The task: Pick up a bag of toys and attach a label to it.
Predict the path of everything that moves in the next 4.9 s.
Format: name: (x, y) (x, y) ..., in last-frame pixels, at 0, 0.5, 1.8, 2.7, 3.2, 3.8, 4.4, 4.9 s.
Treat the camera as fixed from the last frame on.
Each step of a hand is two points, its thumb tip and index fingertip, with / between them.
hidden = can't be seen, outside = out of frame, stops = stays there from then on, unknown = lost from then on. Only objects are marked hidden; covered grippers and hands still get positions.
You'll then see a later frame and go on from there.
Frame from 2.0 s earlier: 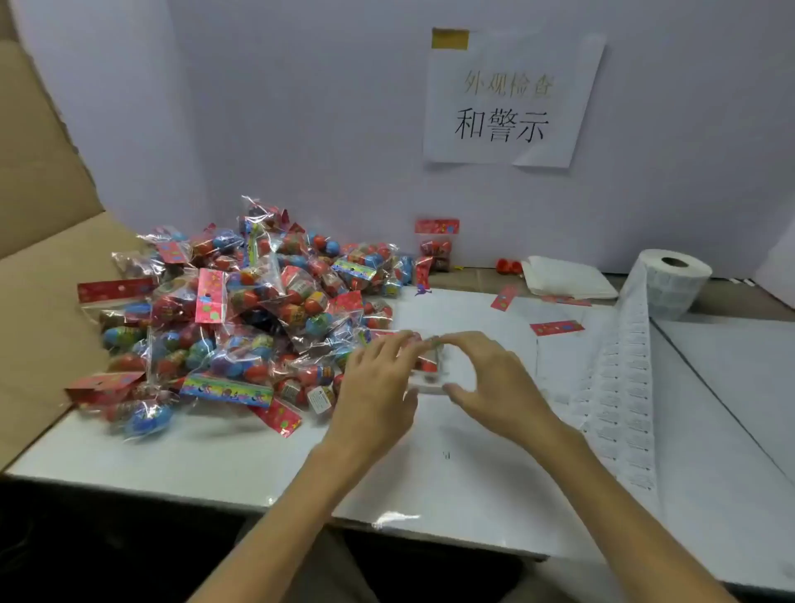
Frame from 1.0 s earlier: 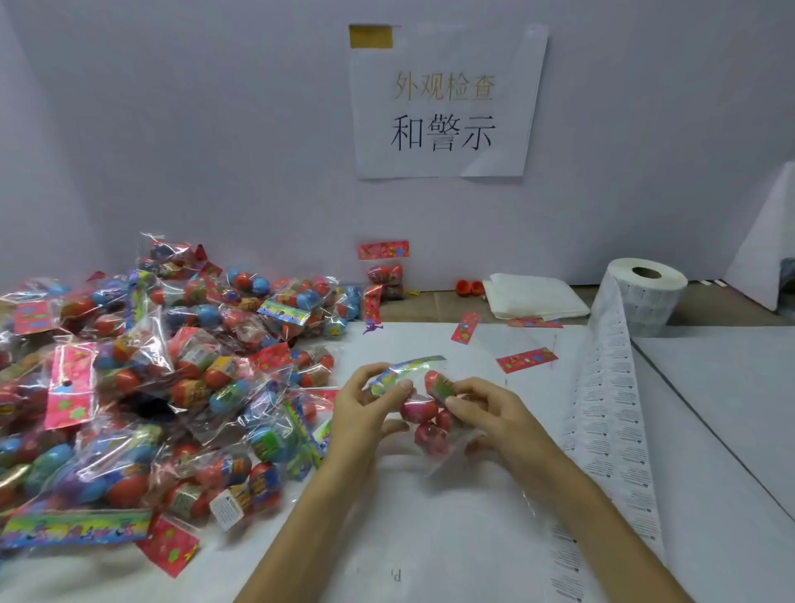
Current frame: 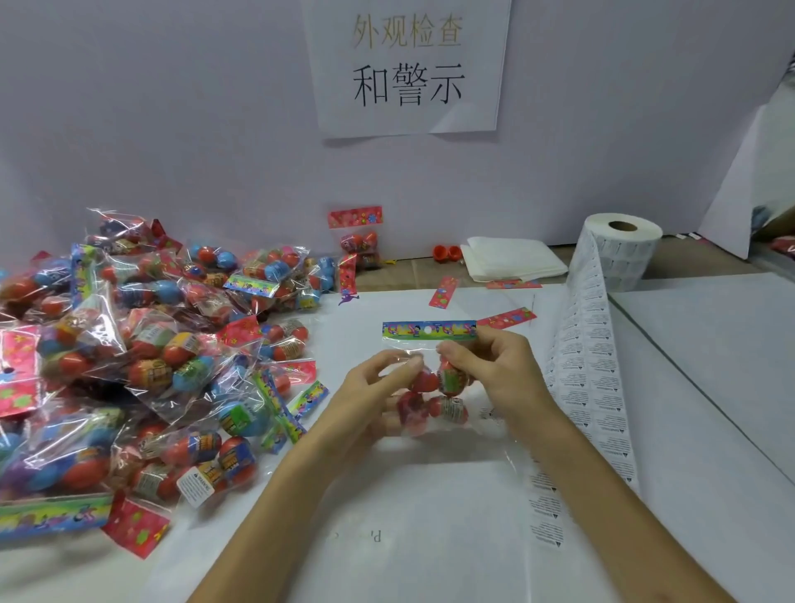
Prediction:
clear bag of red and green toy eggs: (431, 383) (367, 360) (344, 362) stops
long white label strip trailing from a roll: (584, 404) (584, 404) (431, 338) (422, 341) (422, 335) (498, 377) stops
small white warning label: hidden hidden (454, 361) (446, 357) (482, 321) (442, 355) (426, 328) (445, 335)
left hand: (425, 361)/(428, 364) (380, 352)/(329, 321) (440, 384)/(450, 369) (433, 390)/(445, 361) (433, 389)/(382, 322) (418, 343)/(423, 341) (411, 350)/(420, 339) (427, 360)/(439, 337)
right hand: (441, 344)/(439, 342) (562, 329)/(621, 295) (459, 348)/(460, 342) (444, 362)/(452, 366) (491, 315)/(488, 320) (459, 350)/(445, 301) (434, 344)/(434, 345) (447, 339)/(435, 339)

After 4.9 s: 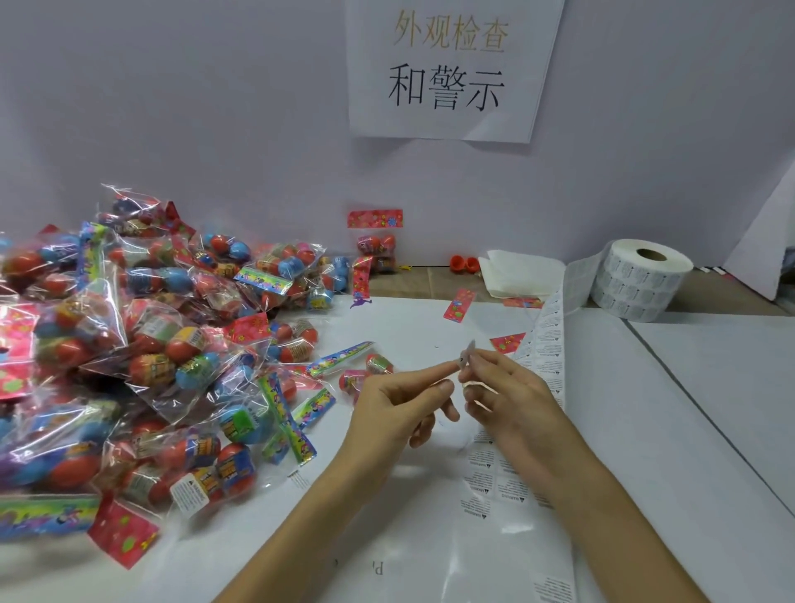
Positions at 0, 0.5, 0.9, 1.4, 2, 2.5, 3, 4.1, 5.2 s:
clear bag of red and green toy eggs: (354, 375) (379, 382) (396, 382) (393, 373) (359, 358) (359, 359) (389, 373) (395, 366) (433, 412)
small white warning label: (467, 356) (470, 345) (453, 352) (471, 328) (402, 370) (404, 363) (425, 388) (429, 380) (444, 452)
left hand: (445, 381)/(460, 358) (365, 360)/(351, 337) (401, 387)/(367, 332) (418, 385)/(426, 387) (381, 365)/(383, 358) (388, 363)/(384, 357) (421, 385)/(422, 371) (421, 379)/(405, 351) (440, 386)/(442, 388)
right hand: (469, 361)/(454, 358) (473, 367)/(474, 353) (427, 402)/(451, 357) (440, 386)/(474, 333) (437, 395)/(405, 382) (438, 391)/(417, 369) (430, 382)/(432, 386) (436, 399)/(428, 372) (444, 386)/(442, 376)

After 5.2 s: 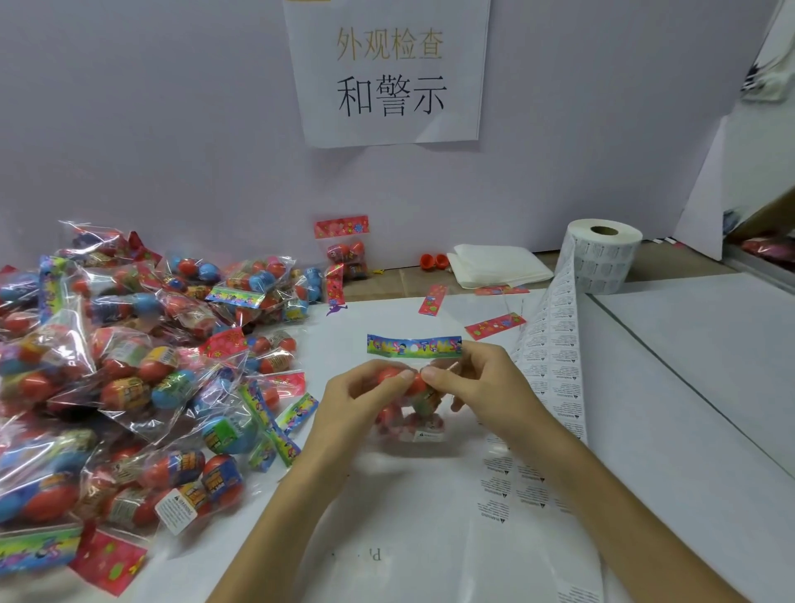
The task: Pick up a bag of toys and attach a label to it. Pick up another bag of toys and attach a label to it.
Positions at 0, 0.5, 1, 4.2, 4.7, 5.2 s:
clear bag of red and green toy eggs: (411, 393) (417, 410) (406, 369) (342, 304) hidden hidden
clear bag of blue, red and orange toy eggs: hidden hidden hidden hidden (352, 337) (365, 377)
small white warning label: (429, 434) (430, 453) hidden hidden hidden hidden
left hand: (417, 370)/(419, 373) (409, 367)/(427, 378) (435, 386)/(412, 344) (442, 378)/(442, 354) (334, 324)/(359, 330) (363, 354)/(357, 342)
right hand: (422, 372)/(419, 361) (414, 381)/(416, 374) (440, 336)/(418, 346) (364, 281)/(360, 318) (390, 336)/(377, 379) (380, 345)/(382, 349)

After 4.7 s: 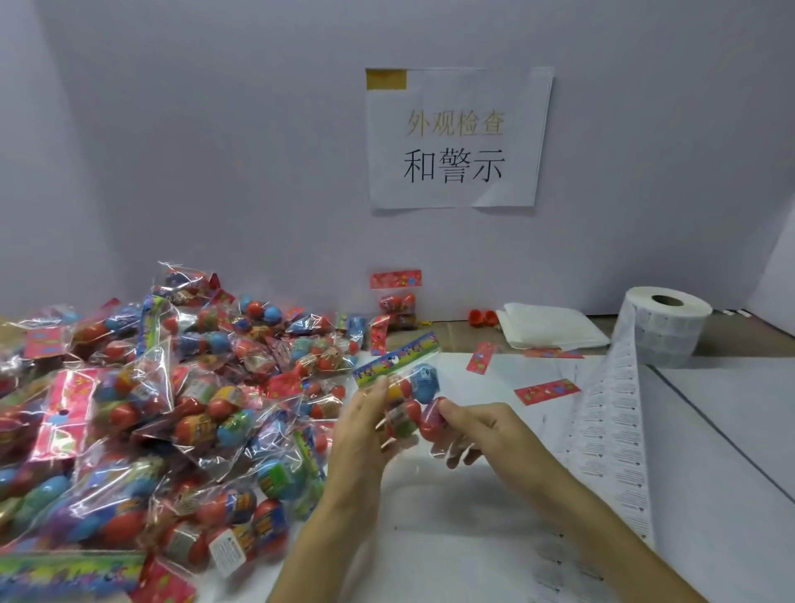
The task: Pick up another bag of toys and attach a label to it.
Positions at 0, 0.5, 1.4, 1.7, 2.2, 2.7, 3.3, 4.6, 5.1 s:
clear bag of blue, red and orange toy eggs: (407, 395) (421, 439) (442, 436) (449, 448) (405, 418) stops
long white label strip trailing from a roll: (609, 454) (609, 454) (609, 454) (609, 454) (609, 454) (495, 432) (498, 397) (443, 395) (445, 394)
small white warning label: hidden hidden hidden hidden hidden (533, 546) (531, 482) (463, 421) (457, 419)
left hand: (391, 381)/(411, 386) (414, 411)/(409, 398) (430, 416)/(422, 404) (430, 416)/(428, 420) (409, 412)/(362, 374) (439, 421)/(414, 383) (503, 498)/(512, 470) (450, 433)/(449, 419) (447, 421)/(451, 413)
right hand: (444, 398)/(427, 439) (433, 404)/(434, 409) (435, 416)/(434, 414) (441, 418)/(444, 424) (568, 375)/(635, 339) (502, 394)/(487, 405) (525, 359)/(531, 328) (456, 429)/(452, 412) (457, 422)/(448, 401)

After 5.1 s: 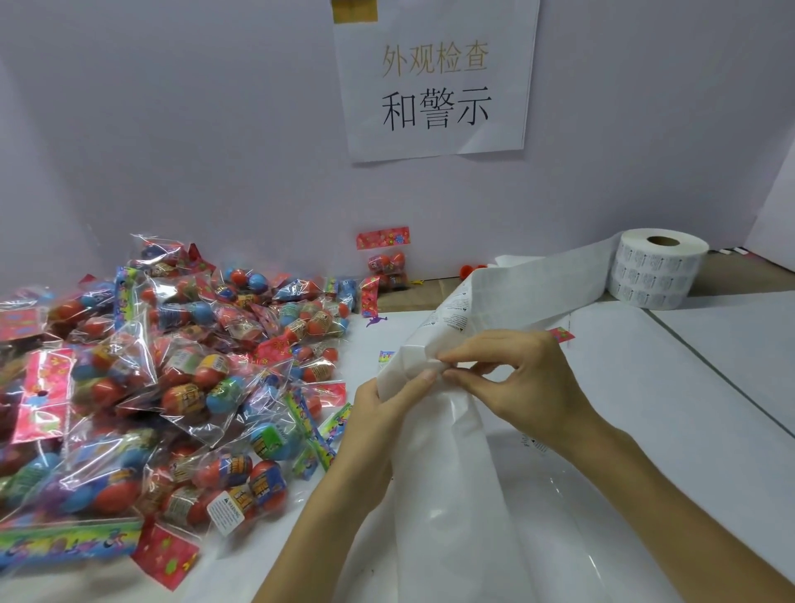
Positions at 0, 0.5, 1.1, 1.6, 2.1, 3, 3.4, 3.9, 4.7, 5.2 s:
clear bag of blue, red and orange toy eggs: (385, 366) (385, 366) (385, 366) (385, 366) (385, 366) (385, 366) (385, 366) (420, 395) (388, 357) (364, 360)
long white label strip trailing from a roll: (432, 346) (425, 347) (427, 351) (430, 352) (464, 381) (470, 377) (553, 379) stops
small white warning label: (447, 370) (445, 378) (464, 395) (466, 342) (446, 324) (437, 350) (464, 306) (470, 309) (470, 305) (448, 316)
small white warning label: hidden hidden hidden hidden (443, 370) (446, 379) (455, 362) (459, 358) (447, 370) (428, 384)
left hand: (437, 374)/(443, 366) (420, 366)/(436, 365) (434, 385)/(434, 373) (423, 383)/(429, 369) (445, 401)/(450, 397) (454, 411)/(464, 367) (407, 357)/(410, 363) (427, 387)/(384, 355) (408, 358)/(413, 344) (400, 368)/(385, 353)
right hand: (447, 374)/(437, 353) (439, 380)/(437, 369) (471, 389)/(463, 388) (443, 369)/(463, 334) (437, 373)/(445, 318) (452, 386)/(431, 346) (483, 368)/(469, 304) (451, 354)/(472, 300) (442, 360)/(472, 299) (427, 384)/(450, 314)

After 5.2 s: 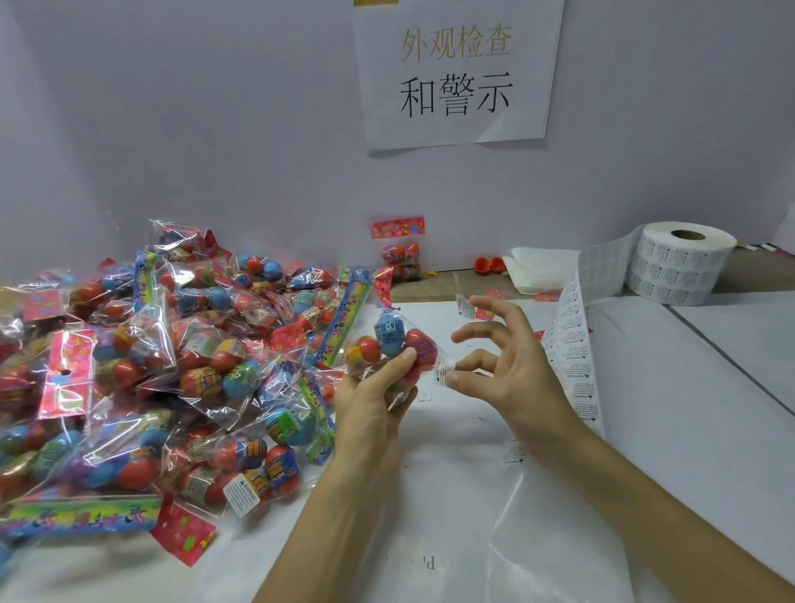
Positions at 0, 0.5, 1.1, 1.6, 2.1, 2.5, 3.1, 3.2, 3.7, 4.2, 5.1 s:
clear bag of blue, red and orange toy eggs: (383, 346) (383, 349) (378, 348) (360, 349) (404, 346) (416, 346) (417, 342) (419, 344) (420, 340) (404, 344) (407, 334)
small white warning label: (466, 306) (471, 302) (465, 308) (446, 314) (474, 309) (472, 312) (458, 310) (461, 311) (469, 308) (471, 312) (465, 323)
small white warning label: (443, 374) (437, 354) (431, 350) (418, 352) (453, 369) (460, 365) (455, 361) (457, 362) (457, 369) (450, 366) (448, 374)
left hand: (415, 357)/(400, 343) (416, 351)/(410, 339) (420, 352)/(418, 336) (409, 358)/(395, 344) (454, 365)/(438, 344) (460, 362)/(444, 344) (449, 358)/(445, 343) (445, 359)/(449, 347) (449, 366)/(424, 333) (432, 343)/(422, 333) (443, 375)/(411, 339)
right hand: (442, 374)/(468, 303) (450, 364)/(472, 297) (445, 365)/(467, 304) (425, 383)/(445, 308) (447, 352)/(473, 300) (464, 339)/(475, 307) (435, 370)/(460, 302) (440, 362)/(462, 303) (457, 351)/(472, 304) (450, 348)/(471, 305) (447, 358)/(466, 314)

